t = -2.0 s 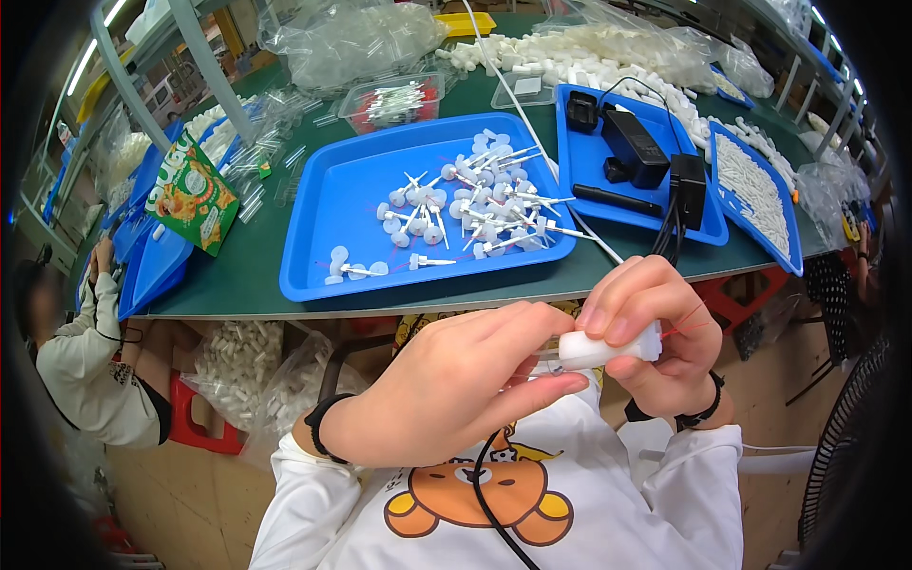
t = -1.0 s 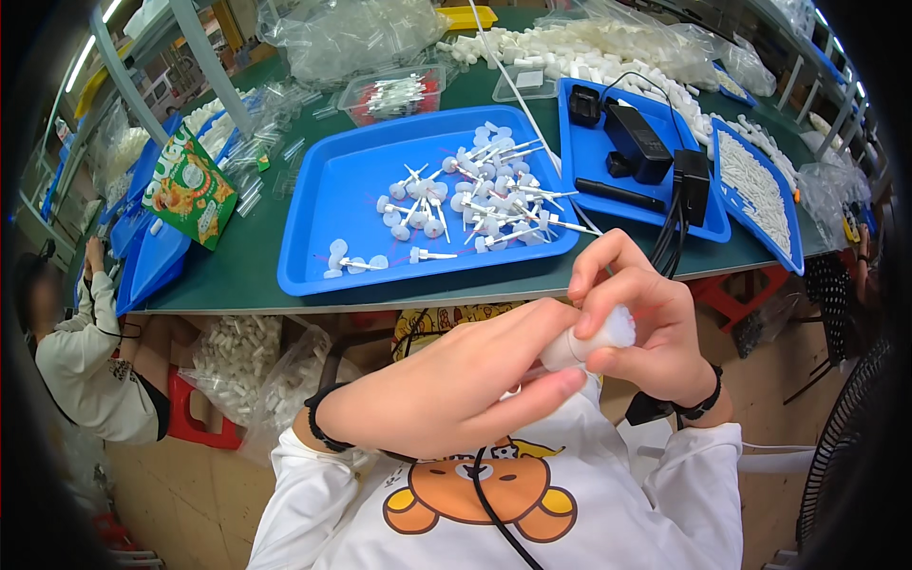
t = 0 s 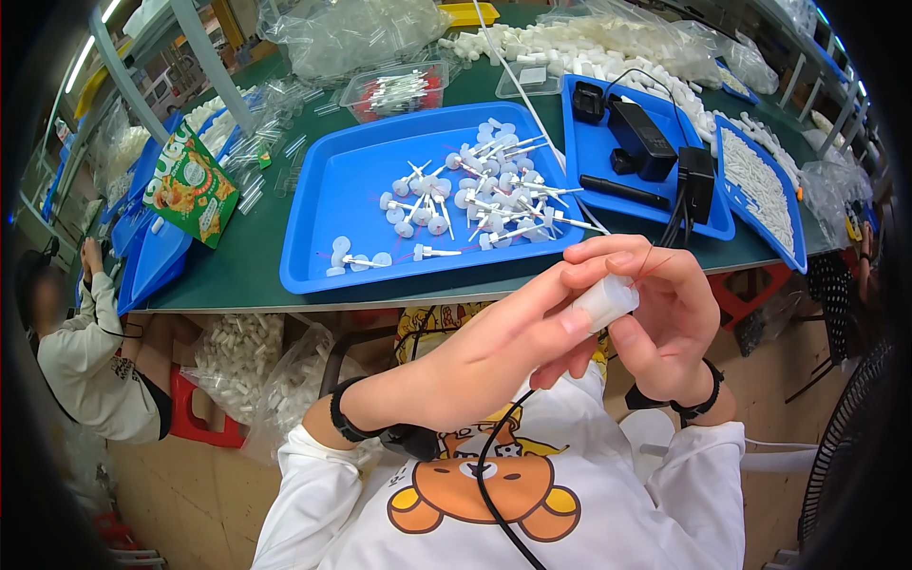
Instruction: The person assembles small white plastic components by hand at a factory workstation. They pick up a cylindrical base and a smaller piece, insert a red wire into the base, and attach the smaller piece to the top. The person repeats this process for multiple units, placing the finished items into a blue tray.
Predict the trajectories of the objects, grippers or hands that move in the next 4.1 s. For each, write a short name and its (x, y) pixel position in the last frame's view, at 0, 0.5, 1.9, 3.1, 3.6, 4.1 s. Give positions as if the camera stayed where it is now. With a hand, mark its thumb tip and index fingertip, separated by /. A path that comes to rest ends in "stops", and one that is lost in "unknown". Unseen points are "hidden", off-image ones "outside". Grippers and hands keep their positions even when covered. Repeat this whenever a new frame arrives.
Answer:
white cylinder assembly with cap and red wire: (598, 305) (595, 310) (550, 319) (551, 299) (559, 315) (557, 328)
clear plastic tube: (584, 313) (586, 323) (544, 329) (545, 337) (555, 328) (552, 338)
left hand: (580, 312)/(617, 288) (582, 307)/(616, 287) (548, 273)/(585, 304) (558, 270)/(578, 275) (549, 271)/(603, 296) (568, 292)/(619, 300)
right hand: (607, 322)/(607, 265) (609, 317)/(591, 265) (584, 298)/(545, 264) (587, 275)/(512, 293) (586, 309)/(523, 267) (580, 315)/(518, 282)

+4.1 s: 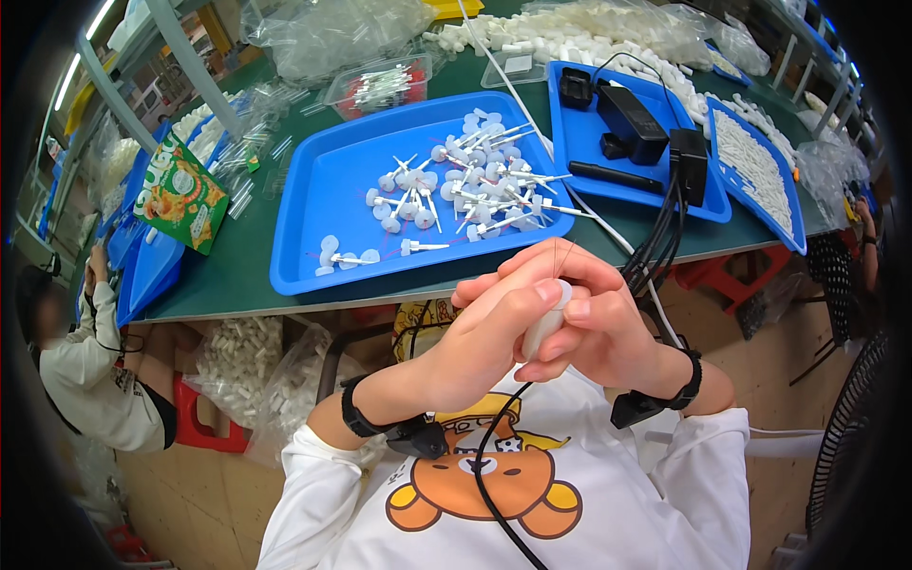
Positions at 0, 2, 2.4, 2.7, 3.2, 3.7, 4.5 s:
white cylinder assembly with cap and red wire: (546, 319) (530, 296) (513, 293) (541, 272) (526, 301) (510, 283) (321, 246)
clear plastic tube: (542, 329) (529, 309) (511, 303) (542, 288) (526, 319) (512, 295) (325, 254)
left hand: (556, 281)/(611, 288) (511, 235)/(580, 254) (498, 246)/(564, 247) (525, 239)/(570, 238) (539, 271)/(551, 297) (483, 228)/(532, 282) (257, 196)/(367, 160)
right hand: (569, 305)/(504, 273) (630, 210)/(514, 239) (625, 213)/(522, 235) (640, 208)/(536, 231) (639, 206)/(531, 227) (629, 208)/(530, 228) (681, 211)/(563, 226)

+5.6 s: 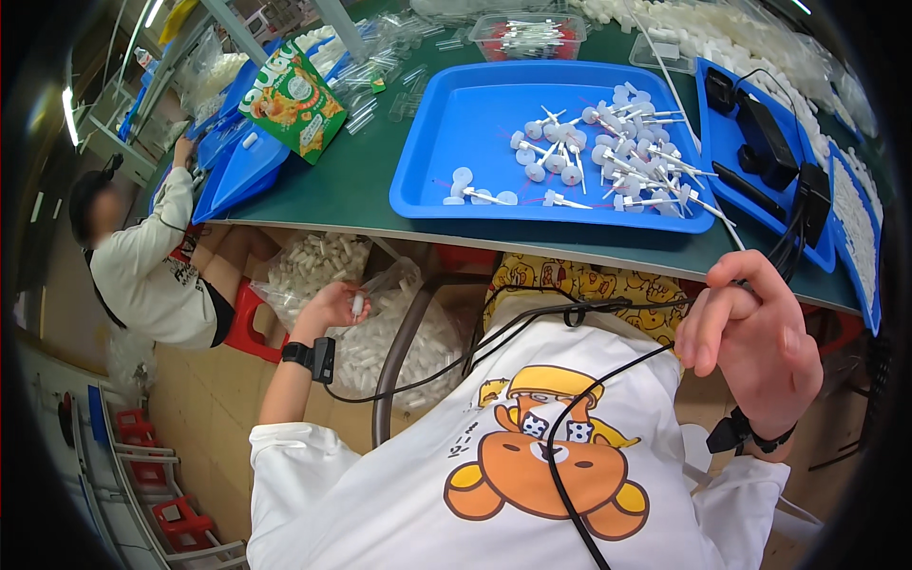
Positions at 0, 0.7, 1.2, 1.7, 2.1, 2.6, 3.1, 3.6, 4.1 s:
left hand: (358, 287)/(363, 292) (391, 338)/(389, 344) (402, 392)/(416, 390) (423, 355)/(443, 335) (374, 261)/(393, 260) (729, 244)/(755, 231) (741, 379)/(775, 361) (661, 412)/(691, 397) (656, 368)/(676, 355)
right hand: (793, 337)/(707, 266) (772, 372)/(707, 297) (775, 369)/(714, 287) (773, 364)/(714, 290) (743, 367)/(702, 319) (527, 420)/(523, 298) (520, 399)/(511, 362) (606, 204)/(597, 193) (568, 138)/(580, 126)

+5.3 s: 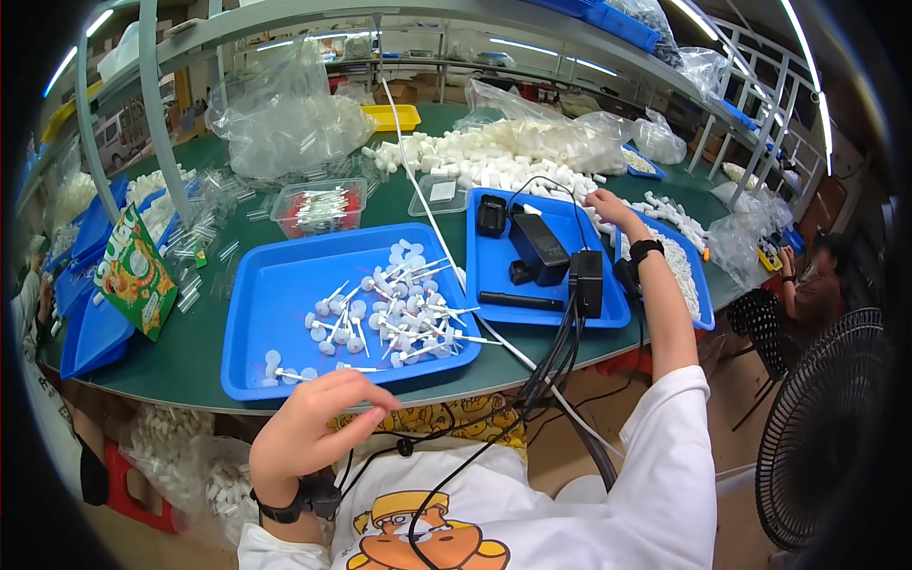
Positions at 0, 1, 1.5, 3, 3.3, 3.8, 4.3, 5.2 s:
white stem with round cap and red wire: hidden (485, 374) (465, 396) (478, 447) (480, 449) (473, 428) (465, 431) (474, 425)
white cylindrical base: hidden (426, 359) (383, 378) (434, 408) (440, 412) (456, 426) (441, 406) (458, 431)
left hand: (378, 415)/(389, 408) (384, 400)/(378, 335) (373, 382)/(361, 336) (432, 420)/(417, 379) (436, 423)/(423, 381) (453, 429)/(429, 410) (446, 408)/(427, 397) (455, 429)/(445, 417)
right hand: (585, 196)/(585, 202) (510, 387)/(474, 368) (484, 417)/(449, 384) (482, 462)/(462, 434) (483, 466)/(461, 437) (486, 441)/(460, 418) (479, 436)/(458, 415) (487, 441)/(474, 409)

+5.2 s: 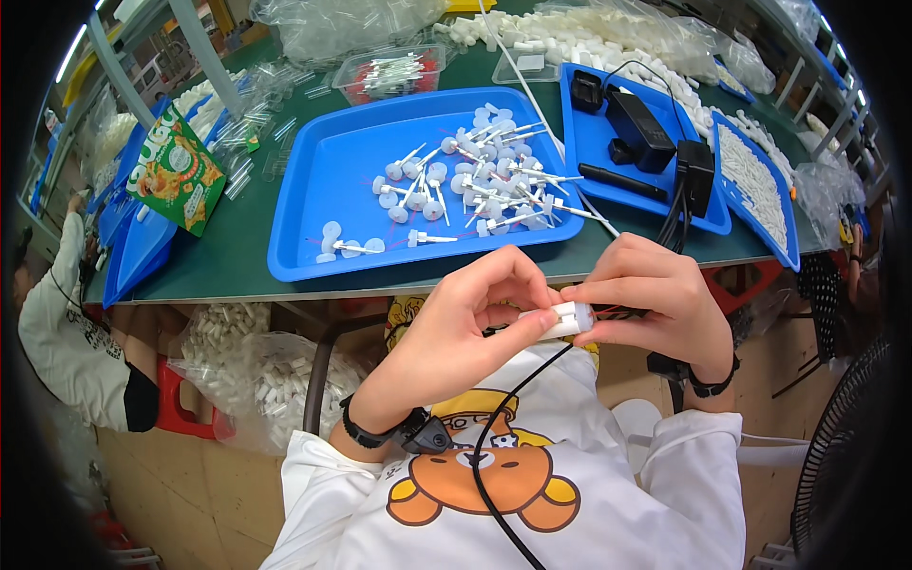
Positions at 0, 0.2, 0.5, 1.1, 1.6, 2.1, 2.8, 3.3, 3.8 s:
white stem with round cap and red wire: (574, 316) (575, 308) (576, 304) (579, 293) (584, 296) (576, 276) (612, 271) (637, 266) (635, 279)
white cylindrical base: (554, 322) (545, 315) (545, 310) (542, 299) (547, 300) (540, 283) (576, 287) (599, 278) (595, 290)
left hand: (553, 319)/(541, 302) (560, 324)/(547, 296) (555, 334)/(552, 288) (552, 315)/(551, 276) (552, 313)/(535, 261) (549, 301)/(531, 249) (493, 251)/(493, 225) (120, 174)/(131, 170) (239, 190)/(228, 187)
right hand: (584, 340)/(577, 295) (581, 339)/(577, 287) (584, 338)/(577, 283) (570, 332)/(564, 264) (560, 343)/(555, 275) (575, 309)/(566, 252) (578, 295)/(582, 262) (603, 291)/(607, 257) (602, 309)/(608, 271)

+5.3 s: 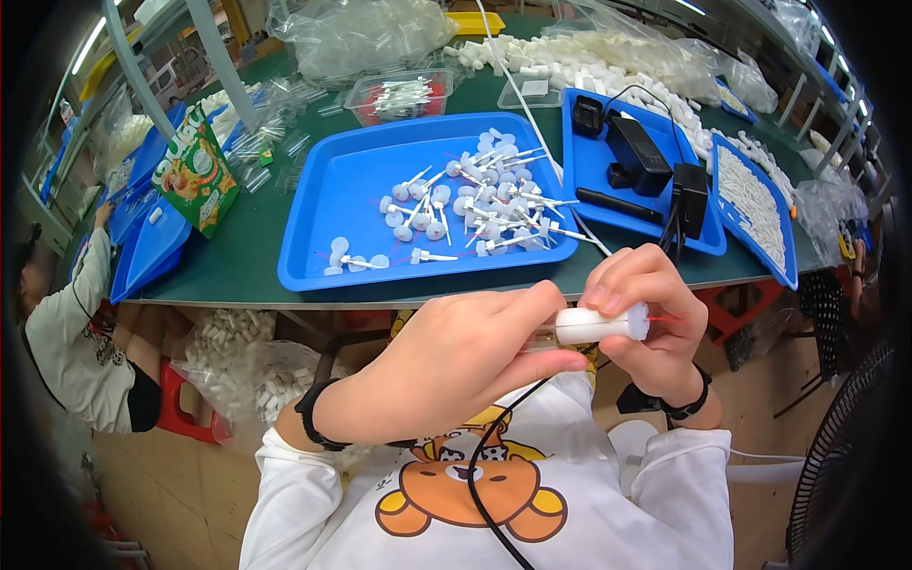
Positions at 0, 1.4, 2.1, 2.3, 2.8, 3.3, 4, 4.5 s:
white stem with round cap and red wire: (636, 322) (596, 307) (587, 297) (584, 297) (564, 295) (554, 297) hidden hidden
white cylindrical base: (589, 326) (564, 330) (558, 323) (560, 321) (550, 307) (543, 308) (523, 322) (519, 316)
clear plastic tube: (542, 336) (534, 353) (544, 334) (552, 329) hidden hidden (517, 327) (515, 320)
left hand: (562, 367)/(550, 330) (559, 314)/(580, 334) (559, 305)/(590, 300) (563, 305)/(590, 289) (553, 311)/(574, 278) (536, 313)/(569, 276) (537, 280)/(561, 276) (528, 273)/(549, 283)
right hand: (587, 354)/(601, 306) (570, 342)/(555, 305) (582, 324)/(591, 279) (577, 321)/(587, 284) (561, 319)/(575, 295) (552, 317)/(564, 295) (565, 335)/(553, 291) (546, 347)/(544, 289)

